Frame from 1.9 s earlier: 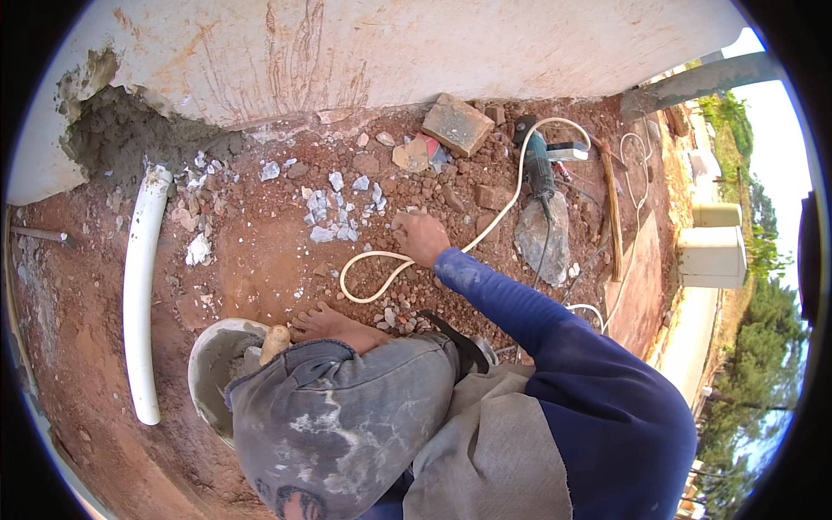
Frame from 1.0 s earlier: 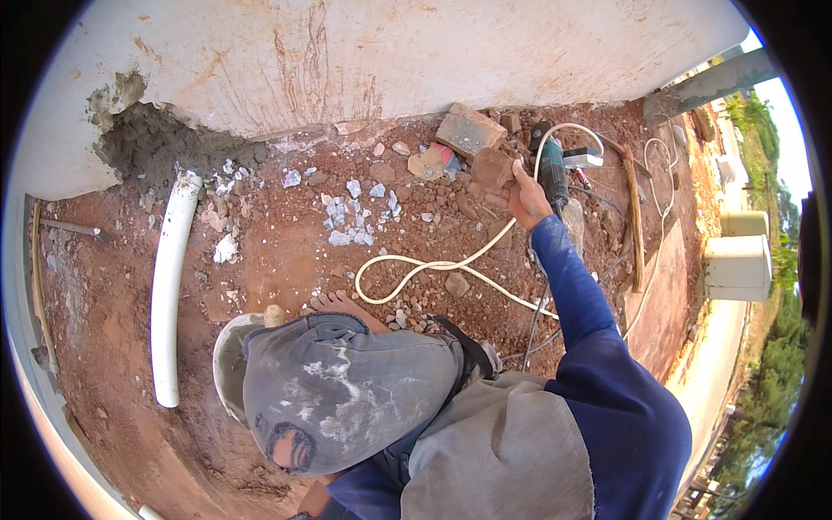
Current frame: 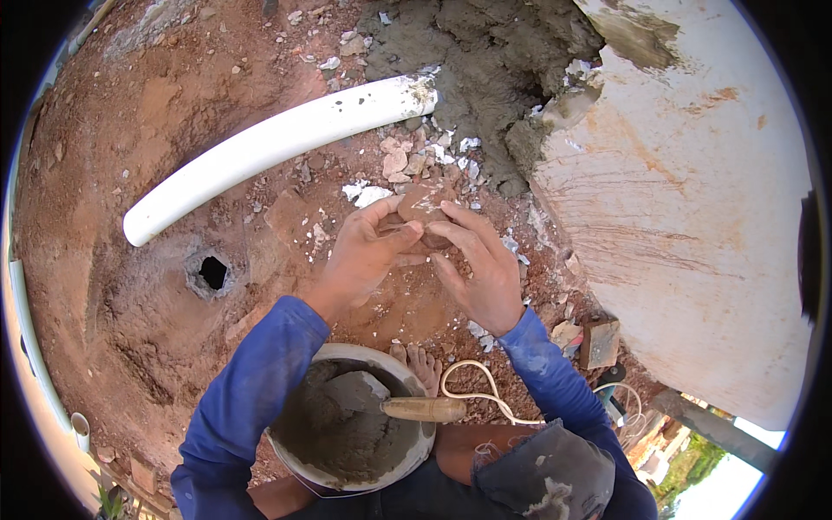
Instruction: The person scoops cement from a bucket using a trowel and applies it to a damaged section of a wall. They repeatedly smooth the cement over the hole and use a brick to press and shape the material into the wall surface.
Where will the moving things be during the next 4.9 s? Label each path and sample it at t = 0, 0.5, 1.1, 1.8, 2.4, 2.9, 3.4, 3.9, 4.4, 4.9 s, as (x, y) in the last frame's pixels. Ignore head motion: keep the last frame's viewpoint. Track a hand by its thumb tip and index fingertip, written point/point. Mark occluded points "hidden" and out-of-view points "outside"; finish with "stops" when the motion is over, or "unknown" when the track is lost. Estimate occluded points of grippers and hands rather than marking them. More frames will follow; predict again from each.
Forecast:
reddish brick fragment: (425, 208) (478, 132) (493, 125) (495, 119) (510, 109) (513, 106) (510, 106) (508, 102) (500, 100) (498, 100)
left hand: (417, 220)/(421, 203) (473, 155)/(466, 129) (489, 152)/(489, 126) (488, 147)/(489, 120) (500, 123)/(507, 102) (503, 120)/(505, 104) (507, 114)/(496, 107) (504, 104)/(496, 100) (482, 92)/(485, 91) (488, 99)/(480, 99)
right hand: (438, 262)/(436, 224) (558, 276)/(580, 250) (580, 273)/(597, 251) (590, 279)/(604, 262) (573, 267)/(585, 250) (675, 249)/(708, 252) (664, 218)/(703, 234) stops

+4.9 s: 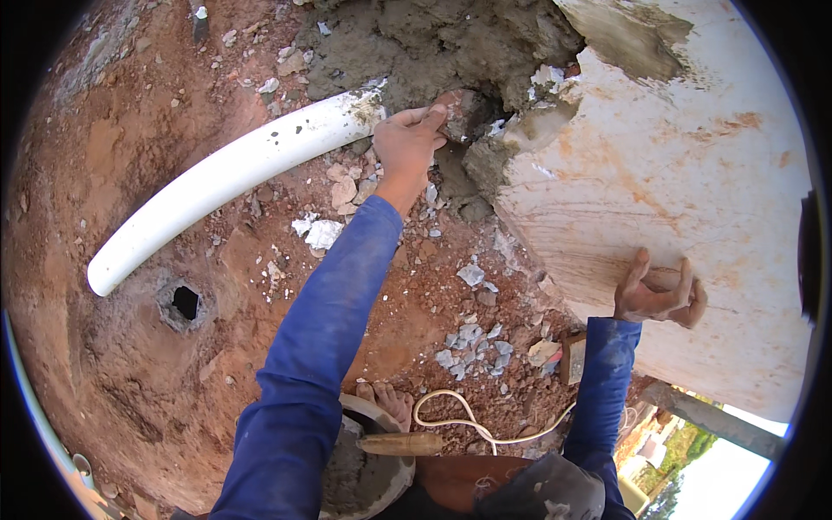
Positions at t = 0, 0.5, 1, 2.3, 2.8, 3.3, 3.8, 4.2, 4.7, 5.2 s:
reddish brick fragment: (456, 113) (457, 109) (482, 104) (476, 104) (480, 102) (490, 121) stops
white cement bucket: (361, 460) (361, 460) (361, 460) (361, 460) (361, 460) (361, 460) (361, 460) (361, 460) (334, 455) (334, 461)
wooden-handled trowel: (365, 443) (365, 443) (365, 443) (365, 443) (365, 443) (365, 443) (365, 443) (340, 454) (346, 420) (380, 398)
left hand: (444, 113)/(436, 112) (443, 115)/(436, 112) (474, 114)/(463, 108) (450, 125)/(448, 115) (458, 109)/(458, 106) (398, 119)/(393, 124) (359, 324)/(353, 291) (198, 422)/(186, 410) (277, 453)/(281, 453) (285, 445)/(275, 450)
right hand: (646, 244)/(689, 259) (646, 247)/(690, 262) (647, 246)/(688, 260) (634, 249)/(670, 254) (628, 242)/(663, 246) (626, 267)/(648, 265) (371, 487)/(356, 494) (342, 443)/(354, 421) (378, 427)/(374, 418) (446, 429)/(444, 419)

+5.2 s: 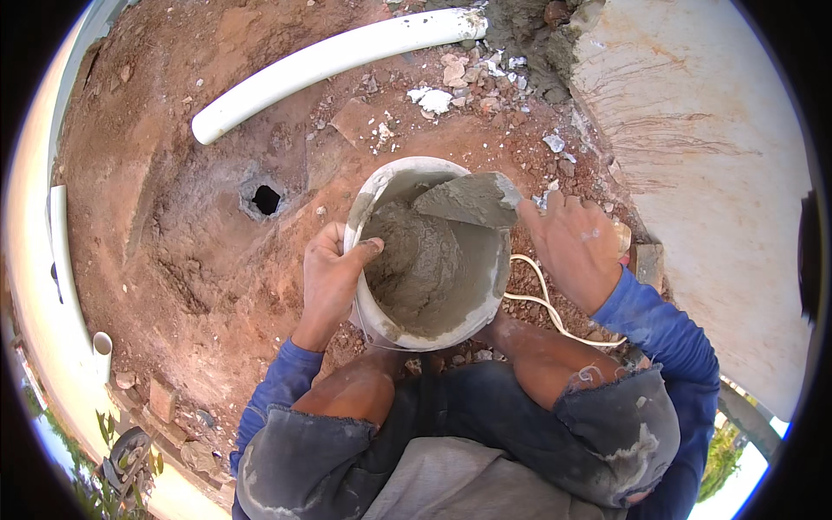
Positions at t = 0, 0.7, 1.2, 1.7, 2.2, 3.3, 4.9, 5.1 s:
wooden-handled trowel: (481, 200) (443, 269) (451, 261) (452, 260) (435, 162) (434, 262) (590, 57) (627, 68)
left hand: (377, 237)/(363, 245) (370, 213)/(362, 233) (339, 214)/(343, 231) (334, 208)/(340, 226) (321, 221)/(330, 236) (362, 199)/(356, 228) (353, 204)/(352, 231) (351, 203)/(353, 230)
right hand: (542, 227)/(541, 213) (499, 287)/(505, 271) (506, 282)/(518, 265) (509, 284)/(517, 266) (514, 208)/(512, 204) (482, 291)/(482, 284) (605, 69)/(605, 93) (655, 118)/(656, 149)

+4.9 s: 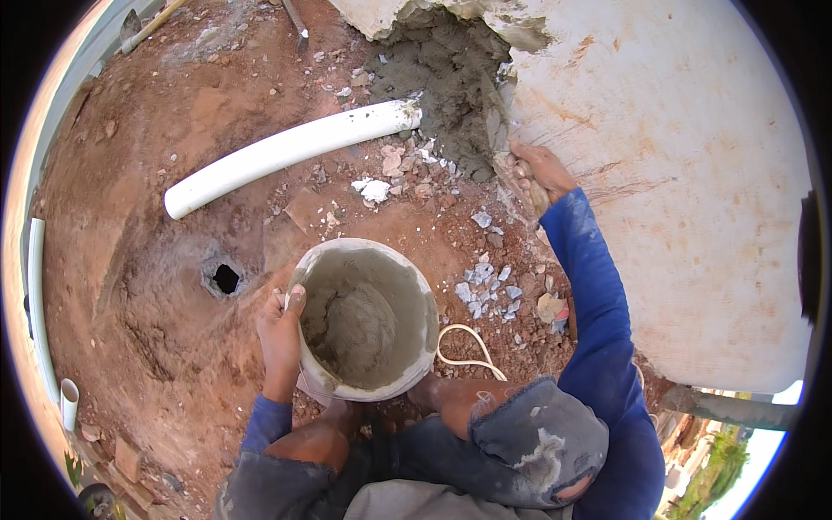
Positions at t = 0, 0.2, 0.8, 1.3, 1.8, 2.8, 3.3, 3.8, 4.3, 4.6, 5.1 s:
white cement bucket: (363, 320) (357, 314) (376, 304) (373, 320) (364, 321) stops
wooden-handled trowel: (498, 134) (525, 139) (390, 283) (399, 329) (393, 327) (384, 311) (399, 111) (428, 189) (383, 273) (378, 313) (380, 334)
left hand: (298, 286)/(298, 309) (296, 286)/(299, 309) (323, 262)/(319, 279) (331, 275)/(324, 292) (298, 294)/(297, 318) (287, 299)/(288, 321) (285, 306)/(287, 326) (289, 293)/(293, 309) (301, 289)/(300, 308) (309, 290)/(305, 313) (300, 292)/(296, 315)
right hand: (511, 142)/(513, 164) (552, 178)/(558, 205) (439, 302)/(442, 274) (417, 346)/(420, 328) (441, 339)/(450, 327) (434, 329)/(445, 318) (419, 128)/(422, 146) (472, 221)/(490, 221) (427, 290)/(428, 282) (419, 336)/(420, 328) (420, 345)/(432, 330)

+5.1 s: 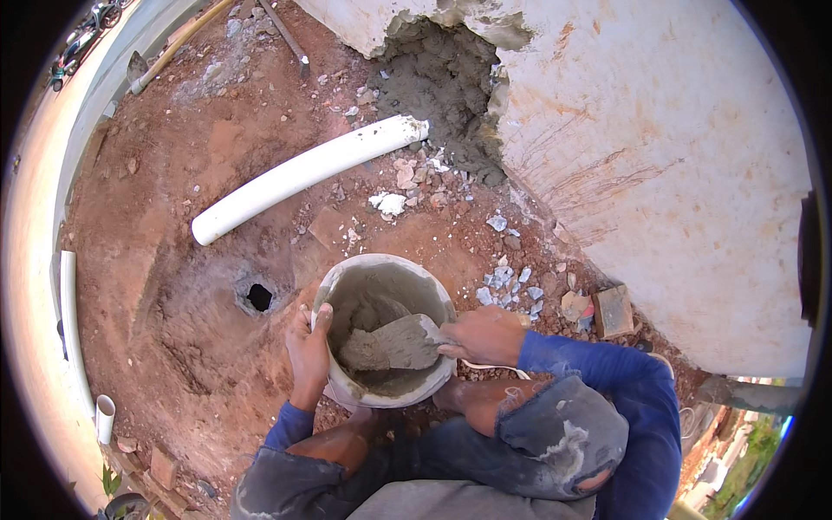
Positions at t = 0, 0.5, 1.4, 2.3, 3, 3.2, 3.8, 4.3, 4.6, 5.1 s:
white cement bucket: (385, 330) (382, 333) (379, 336) (383, 332) (379, 333) (378, 333) (384, 335) (387, 328) (361, 290) (315, 271)
wooden-handled trowel: (403, 342) (411, 330) (443, 85) (407, 355) (414, 336) (390, 322) (406, 69) (410, 295) (395, 273) (345, 293)
left hand: (326, 306)/(323, 327) (322, 309)/(323, 329) (321, 323)/(323, 343) (333, 309)/(332, 332) (327, 312)/(329, 334) (315, 318)/(321, 339) (320, 324)/(322, 346) (348, 326)/(338, 330) (328, 303)/(317, 303) (277, 296)/(266, 304)
right hand: (442, 352)/(454, 337) (456, 341)/(469, 329) (462, 104)/(472, 126) (448, 355)/(461, 341) (457, 342)/(473, 331) (440, 330)/(458, 315) (424, 92)/(440, 106) (466, 285)/(470, 264) (438, 293)/(438, 285) (395, 299)/(402, 286)

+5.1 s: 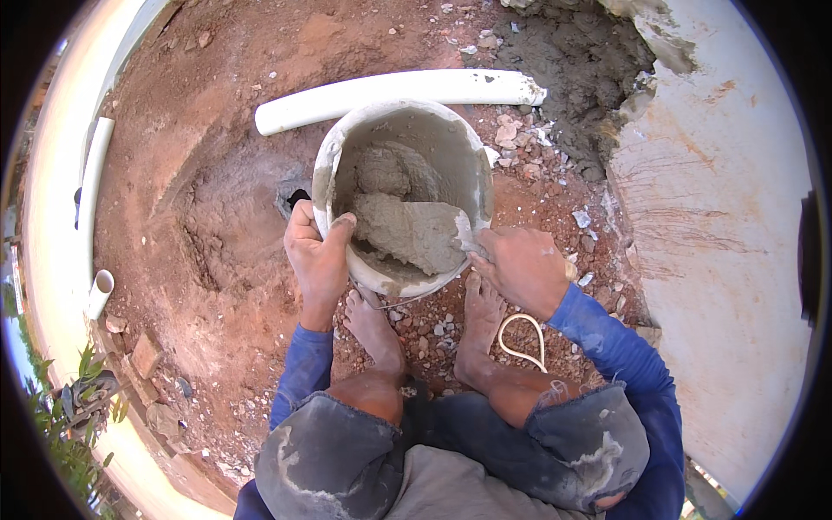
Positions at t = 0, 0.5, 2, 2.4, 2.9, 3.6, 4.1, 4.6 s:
white cement bucket: (403, 199) (366, 199) (426, 243) (425, 248) (408, 245) (380, 277) (379, 280) (396, 262)
wooden-handled trowel: (422, 233) (412, 220) (463, 211) (431, 277) (430, 271) (402, 202) (544, 17) (409, 217)
left hand: (348, 214)/(333, 219) (311, 220)/(298, 227) (388, 244)/(379, 242) (382, 249)/(373, 249) (355, 239)/(351, 248) (310, 281)/(308, 294) (320, 293)/(317, 304) (352, 246)/(341, 265)
right hand: (476, 259)/(486, 248) (467, 246)/(481, 235) (499, 238)/(502, 229) (478, 299)/(476, 295) (480, 289)/(495, 280) (475, 225)/(484, 218) (560, 38)/(576, 60) (463, 232)/(464, 218)

